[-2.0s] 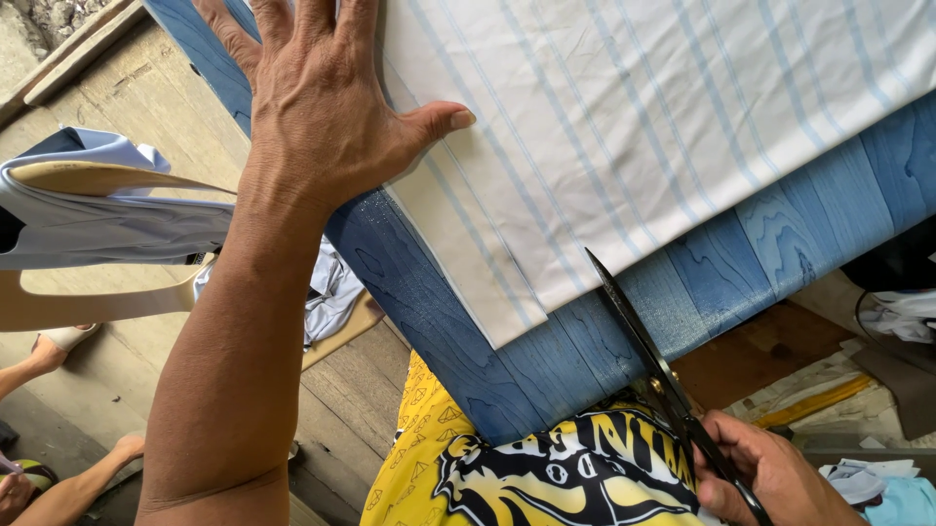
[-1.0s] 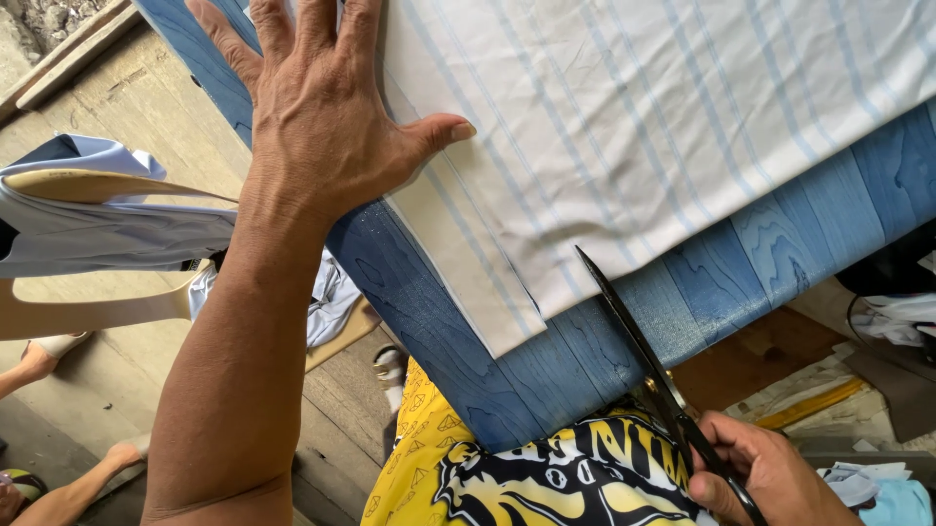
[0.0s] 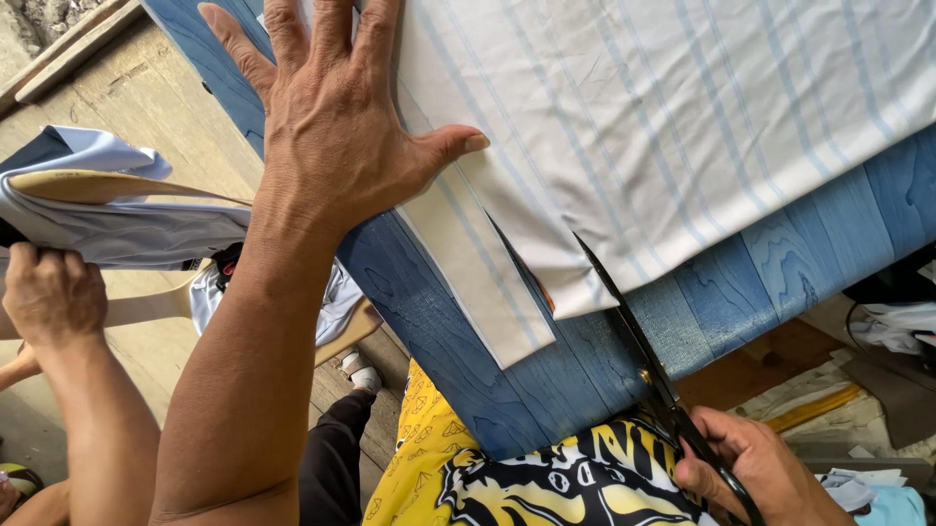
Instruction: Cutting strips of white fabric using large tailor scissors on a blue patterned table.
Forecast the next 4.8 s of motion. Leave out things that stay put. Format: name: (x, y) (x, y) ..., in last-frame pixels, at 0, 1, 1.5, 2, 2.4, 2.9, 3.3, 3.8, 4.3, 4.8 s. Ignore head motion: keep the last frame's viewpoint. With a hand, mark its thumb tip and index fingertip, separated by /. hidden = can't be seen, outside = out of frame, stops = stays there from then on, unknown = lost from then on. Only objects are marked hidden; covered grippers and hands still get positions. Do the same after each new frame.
large black tailor scissors: (655, 377) (659, 371) (653, 357) (648, 349) (643, 343) (644, 342) (632, 317) (630, 310) (630, 306) (615, 279)
left hand: (495, 135)/outside (495, 136)/outside (500, 127)/outside (576, 280)/(470, 131) (578, 280)/(469, 132) (574, 281)/(467, 129) (571, 282)/(464, 126) (566, 280)/(463, 123) (570, 282)/(461, 126) (557, 284)/(459, 124)
right hand: (667, 451)/(693, 466) (684, 441)/(691, 458) (683, 427)/(678, 443) (667, 421)/(676, 440) (662, 421)/(676, 439) (656, 416)/(684, 439) (650, 393)/(657, 414) (637, 394)/(652, 413) (634, 387)/(672, 407) (624, 362)/(649, 381)

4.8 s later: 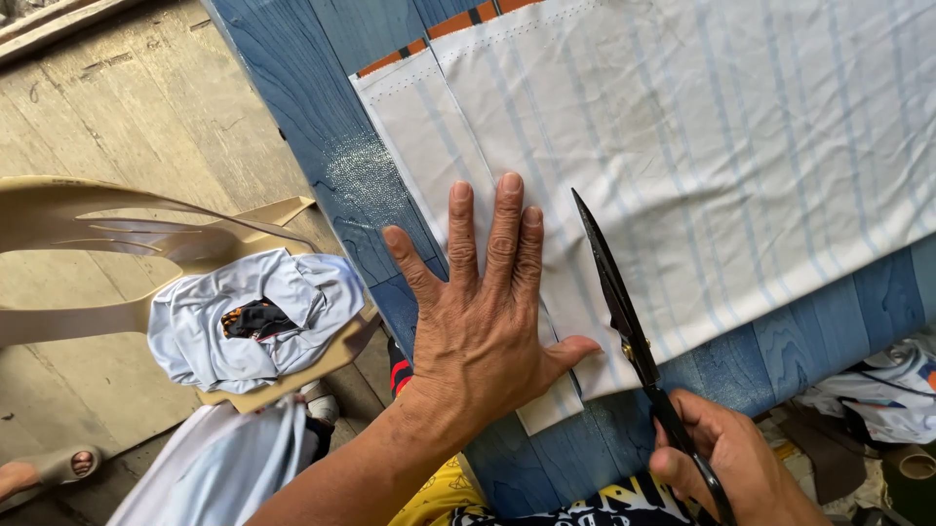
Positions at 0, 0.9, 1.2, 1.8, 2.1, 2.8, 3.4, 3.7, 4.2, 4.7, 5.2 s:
large black tailor scissors: (638, 351) (622, 327) (618, 302) (611, 283) (600, 254) (586, 212) (586, 205) (581, 179) (611, 177) (753, 422) (731, 463)
left hand: (597, 357)/(535, 203) (594, 353)/(535, 203) (595, 354)/(538, 205) (592, 355)/(536, 205) (593, 354)/(536, 205) (591, 357)/(533, 207) (592, 355)/(536, 210) (592, 357)/(539, 214) (596, 356)/(539, 219) (616, 358)/(560, 225) (692, 380)/(648, 248)
right hand: (648, 435)/(665, 453) (636, 414)/(646, 431) (637, 388)/(640, 416) (635, 371)/(636, 397) (623, 344)/(623, 369) (607, 309)/(615, 333) (604, 299)/(623, 329) (600, 276)/(623, 305) (626, 294)/(646, 312) (787, 524)/(776, 479) outside/(738, 508)

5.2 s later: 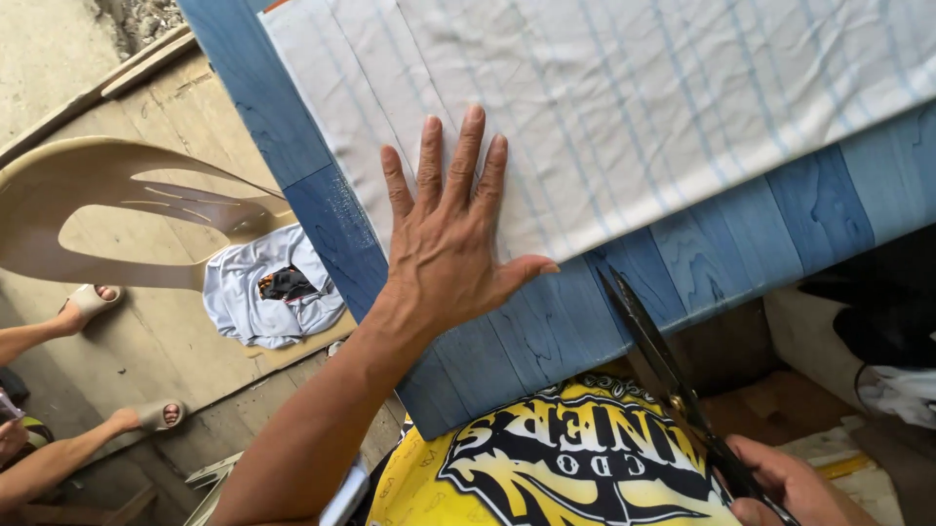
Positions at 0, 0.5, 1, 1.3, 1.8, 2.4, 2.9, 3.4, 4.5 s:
large black tailor scissors: (683, 402) (639, 373) (636, 373) (637, 372) (634, 366) (623, 339) (609, 301) (607, 274) (599, 262)
left hand: (559, 265)/(500, 134) (561, 265)/(501, 134) (561, 268)/(499, 139) (557, 266)/(495, 134) (552, 264)/(493, 134) (550, 258)/(490, 132) (540, 246)/(487, 128) (539, 243)/(488, 127) (540, 253)/(488, 131)
right hand: (725, 486)/(693, 452) (651, 455)/(655, 459) (631, 446)/(648, 451) (636, 446)/(654, 458) (640, 446)/(656, 457) (617, 418)/(652, 435) (611, 381)/(629, 393) (612, 347)/(626, 372) (597, 331)/(626, 356)

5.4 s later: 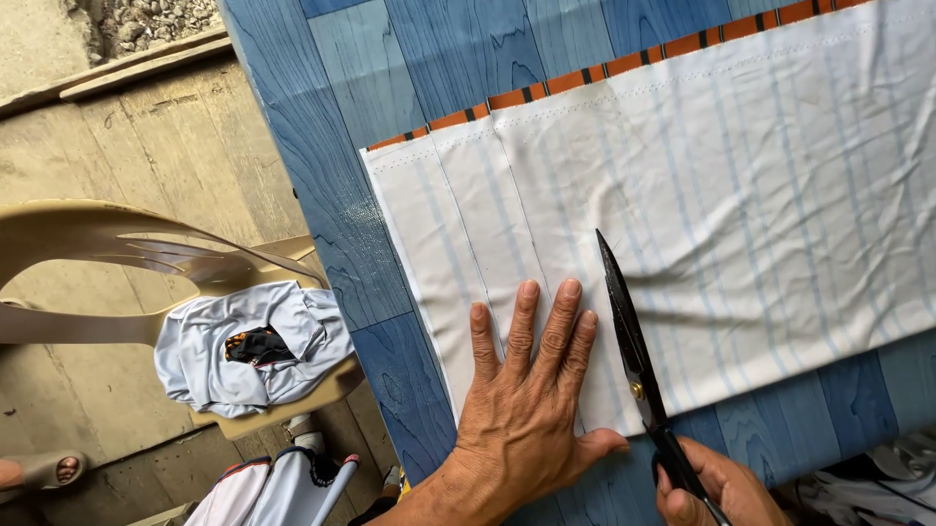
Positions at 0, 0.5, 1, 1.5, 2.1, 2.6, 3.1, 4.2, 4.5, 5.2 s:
large black tailor scissors: (645, 389) (644, 388) (644, 388) (645, 371) (638, 345) (631, 343) (630, 347) (628, 337) (633, 335) (630, 317)
left hand: (632, 445)/(593, 313) (630, 445)/(593, 314) (627, 442)/(593, 311) (625, 445)/(593, 311) (626, 441)/(592, 310) (561, 224)/(616, 174) (481, 104)/(554, 27) (459, 115)/(523, 76) (470, 112)/(515, 84) (549, 155)/(519, 92)
right hand: (662, 478)/(661, 490) (658, 470)/(660, 494) (654, 470)/(658, 496) (666, 454)/(658, 483) (643, 426)/(651, 457) (643, 424)/(660, 456) (640, 426)/(648, 453) (650, 413)/(650, 443) (654, 409)/(657, 443) (648, 399)/(649, 431)

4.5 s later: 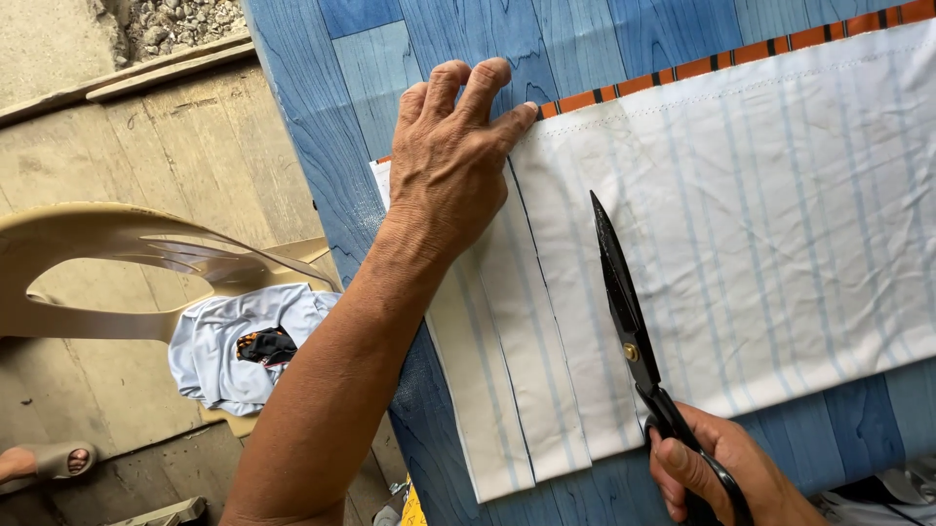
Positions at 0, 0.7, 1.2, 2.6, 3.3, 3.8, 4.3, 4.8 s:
large black tailor scissors: (639, 352) (636, 335) (639, 327) (629, 265) (628, 239) (721, 245) (845, 195) (834, 207)
left hand: (484, 132)/(528, 106) (560, 175)/(532, 114) (559, 182)/(529, 119) (560, 179)/(529, 119) (564, 180)/(529, 118) (555, 169)/(540, 114) (562, 162)/(560, 112) (562, 151)/(536, 116)
right hand: (659, 427)/(661, 461) (653, 418)/(653, 449) (656, 409)/(667, 443) (636, 349)/(651, 377) (629, 326)/(652, 351) (742, 355)/(741, 357) (832, 302)/(882, 302) (643, 497)/(648, 454)

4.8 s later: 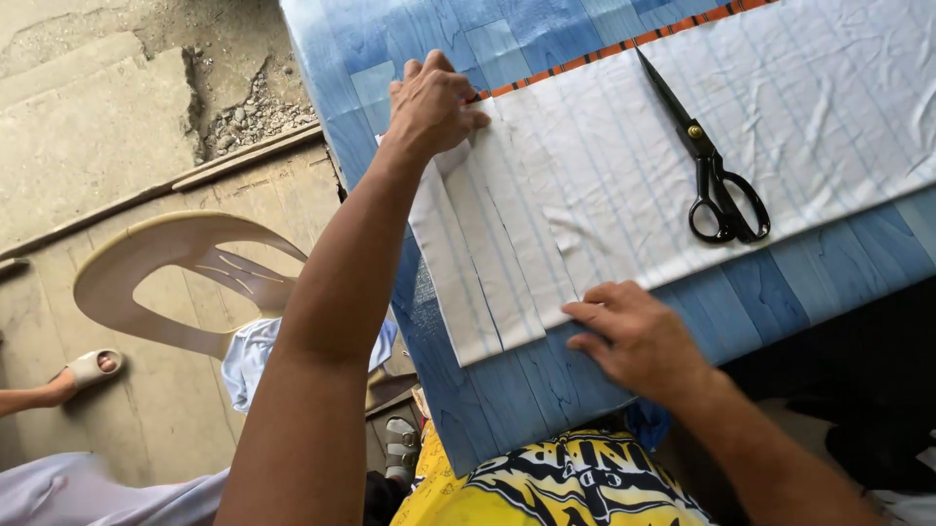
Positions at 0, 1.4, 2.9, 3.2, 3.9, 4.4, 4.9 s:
white fabric strip: (442, 256) (442, 256) (442, 256) (442, 256) (442, 256) (442, 256) (431, 214)
pair of white fabric strips: (515, 219) (488, 212) (428, 234) (440, 247) (440, 247) (440, 247) (431, 213)
left hand: (491, 120)/(474, 103) (437, 96)/(423, 101) (425, 152)/(414, 128) (409, 159)/(409, 147) (414, 196)/(436, 184) (498, 387)/(491, 343) (433, 259)/(435, 250)
right hand: (574, 337)/(571, 304) (534, 345)/(544, 336) unknown

